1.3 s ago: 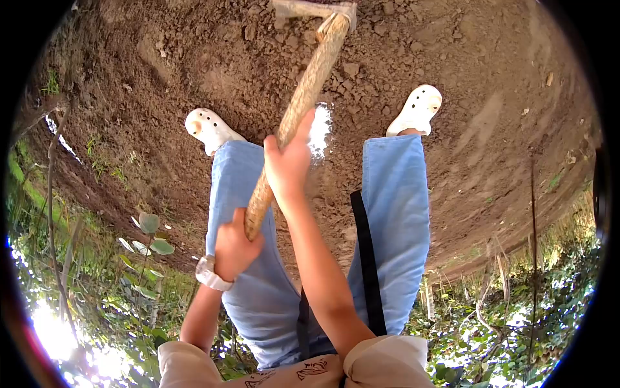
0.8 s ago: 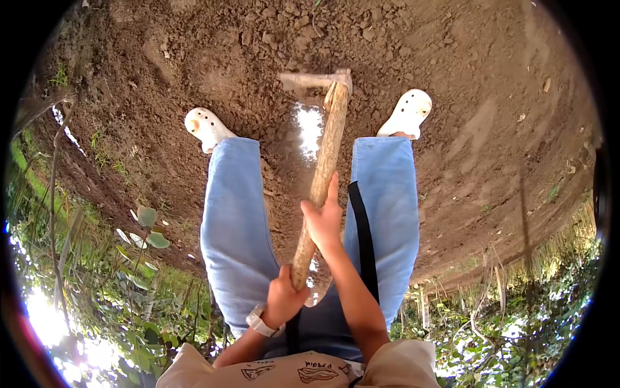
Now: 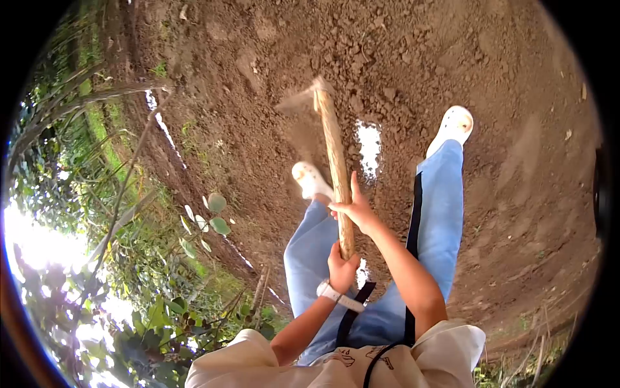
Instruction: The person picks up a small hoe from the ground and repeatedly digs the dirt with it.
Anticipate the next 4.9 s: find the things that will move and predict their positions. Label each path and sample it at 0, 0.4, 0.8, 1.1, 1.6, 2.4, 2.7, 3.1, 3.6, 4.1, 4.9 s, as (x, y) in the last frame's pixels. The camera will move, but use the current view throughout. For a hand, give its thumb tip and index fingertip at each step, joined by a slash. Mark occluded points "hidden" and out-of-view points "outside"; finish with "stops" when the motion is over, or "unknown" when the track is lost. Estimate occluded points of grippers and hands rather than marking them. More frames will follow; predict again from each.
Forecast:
small hoe with wooden handle: (335, 150) (293, 164) (355, 160) (432, 167) (375, 178) (318, 191) (299, 168) (350, 166) (380, 207) (349, 212) (316, 177)
left hand: (357, 255)/(351, 245) (318, 235)/(314, 226) (347, 255)/(341, 235) (393, 216)/(392, 202) (330, 230)/(328, 220) (291, 255)/(290, 251) (327, 228)/(330, 222) (389, 230)/(385, 228) (349, 268)/(345, 260) (301, 244)/(302, 236) (346, 234)/(348, 229)
right hand: (332, 205)/(355, 172) (294, 208)/(303, 198) (337, 224)/(343, 218) (408, 179)/(428, 176) (346, 198)/(370, 196) (296, 222)/(317, 214) (311, 200)/(314, 179) (369, 207)/(366, 179) (350, 239)/(370, 231) (323, 221)/(343, 225) (328, 211)/(329, 188)

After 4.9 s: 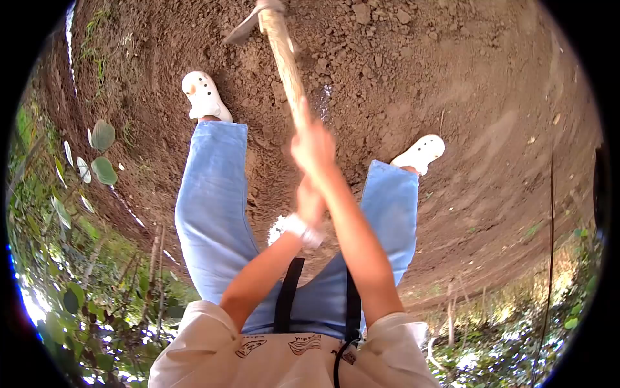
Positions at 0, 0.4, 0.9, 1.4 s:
small hoe with wooden handle: (291, 80) (348, 104) (377, 149) (295, 141)
left hand: (327, 180)/(328, 173) (407, 198)/(387, 196) (421, 259)/(413, 254) (370, 201)/(379, 201)
right hand: (299, 139)/(311, 101) (370, 169)/(371, 129) (392, 220)/(393, 187) (337, 179)/(316, 151)

